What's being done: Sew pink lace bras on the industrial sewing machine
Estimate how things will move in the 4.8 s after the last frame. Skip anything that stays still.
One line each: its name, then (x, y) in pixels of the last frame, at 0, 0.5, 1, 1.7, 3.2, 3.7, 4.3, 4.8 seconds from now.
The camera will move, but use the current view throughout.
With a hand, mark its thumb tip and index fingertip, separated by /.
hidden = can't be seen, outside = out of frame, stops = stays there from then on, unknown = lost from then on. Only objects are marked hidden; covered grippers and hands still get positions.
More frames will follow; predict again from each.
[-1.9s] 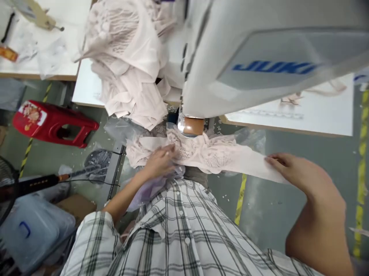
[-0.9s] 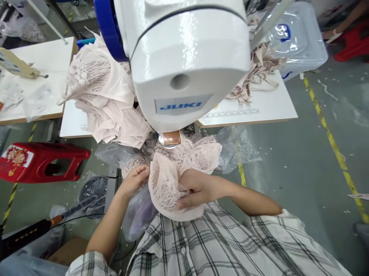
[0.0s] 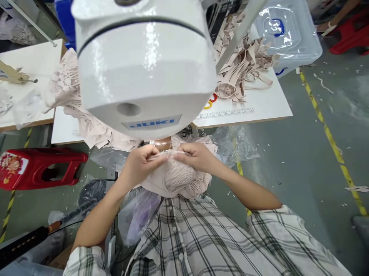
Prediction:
pink lace bra: (175, 174) (169, 157) (166, 159) (184, 161) (182, 198) (164, 161) (160, 150) (161, 150)
left hand: (167, 157)/(158, 163) (151, 141)/(140, 150) (145, 143)/(131, 152) (184, 186)/(193, 173) (184, 185)/(178, 192) (157, 146)/(145, 155) (150, 130)/(138, 134) unknown
right hand: (170, 156)/(183, 160) (165, 136)/(179, 142) (179, 173)/(174, 174) (199, 177)/(197, 183) (194, 206)/(179, 172) (171, 149)/(181, 154) (166, 138)/(174, 141) (169, 138)/(172, 136)

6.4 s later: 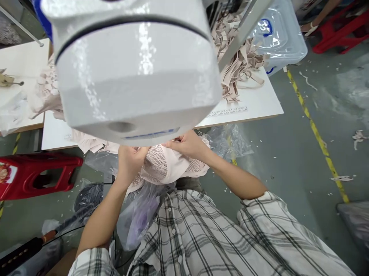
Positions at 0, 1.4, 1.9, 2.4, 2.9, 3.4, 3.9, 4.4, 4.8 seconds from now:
pink lace bra: (161, 163) (168, 159) (180, 164) (169, 170) (194, 164) stops
pink lace bra: (135, 182) (135, 182) (135, 182) (131, 179) (140, 180) (188, 197) (169, 169) (165, 161) (160, 159)
left hand: (149, 145)/(136, 159) (166, 175)/(156, 159) (170, 184)/(168, 169) (118, 184)/(117, 187) (137, 188)/(136, 199) (167, 177)/(160, 185) (156, 154)/(148, 162) (147, 145)/(133, 154) (141, 144)/(135, 152)
right hand: (159, 142)/(180, 147) (181, 151)/(182, 153) (232, 151)/(238, 155) (170, 171)/(172, 154) (149, 210)/(149, 193) unknown

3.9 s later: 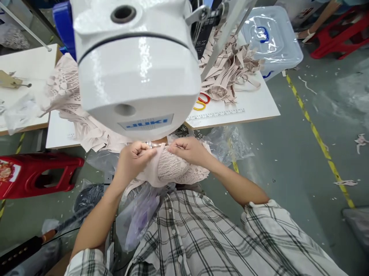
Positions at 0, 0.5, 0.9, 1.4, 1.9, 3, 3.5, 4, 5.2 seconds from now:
pink lace bra: (167, 165) (163, 155) (160, 156) (173, 157) (173, 164) (159, 151) (154, 151) (161, 151) (157, 154)
left hand: (155, 151)/(148, 158) (147, 142)/(134, 151) (141, 142)/(136, 149) (142, 141)/(139, 148) (203, 211)/(201, 180) unknown
right hand: (165, 148)/(176, 155) (161, 138)/(179, 139) (174, 171)/(174, 167) (195, 163)/(191, 166) (191, 201)/(188, 210) (165, 139)/(170, 139) (182, 143)/(170, 140) (189, 141)/(189, 142) (158, 138)/(171, 142)

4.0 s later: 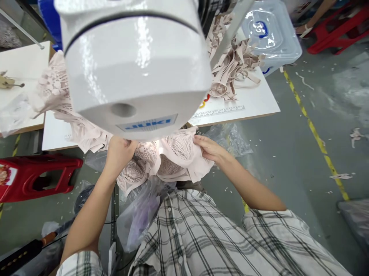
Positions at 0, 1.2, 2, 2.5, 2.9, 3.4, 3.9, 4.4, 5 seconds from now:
pink lace bra: (161, 152) (159, 158) (166, 156) (172, 165) (173, 165) (174, 166) (167, 194) stops
pink lace bra: (131, 176) (131, 176) (131, 176) (131, 176) (119, 182) (108, 188) (133, 225) (185, 194) (168, 151)
left hand: (138, 136)/(137, 137) (143, 138)/(143, 136) (165, 175)/(155, 158) (135, 180)/(139, 169) unknown
right hand: (190, 140)/(190, 141) (158, 138)/(172, 142) (183, 149)/(192, 155) (211, 150)/(216, 157) (186, 153)/(187, 139) (184, 169)/(179, 164) (160, 218)/(151, 201) (184, 179)/(176, 156) (164, 137)/(176, 143)

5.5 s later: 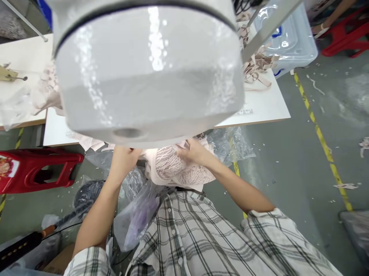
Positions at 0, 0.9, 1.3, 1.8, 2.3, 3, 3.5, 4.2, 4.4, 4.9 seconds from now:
pink lace bra: (168, 163) (155, 177) (150, 180) (151, 184) (153, 185) (165, 183) hidden (166, 161) (166, 157) (165, 155)
left hand: (137, 144)/(135, 148) (139, 154)/(142, 154) (136, 158)/(132, 154) (126, 153)/(128, 149) (127, 154)/(127, 152) (135, 163)/(129, 159) (176, 199)/(167, 207) (149, 137)/(141, 138) (145, 138)/(138, 141) unknown
right hand: (171, 154)/(170, 140) (192, 176)/(189, 173) (192, 176)/(187, 169) (188, 181)/(183, 174) (188, 182)/(182, 175) (189, 188)/(186, 187) (183, 196)/(178, 191) unknown

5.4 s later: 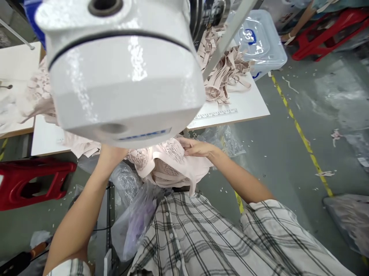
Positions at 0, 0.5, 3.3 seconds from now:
pink lace bra: (157, 156) (172, 153) (173, 161)
left hand: (134, 137)/(129, 140) (123, 148)/(123, 141) (151, 173)/(146, 158)
right hand: (184, 155)/(171, 144) (200, 140)/(197, 136) (192, 153)/(200, 160)

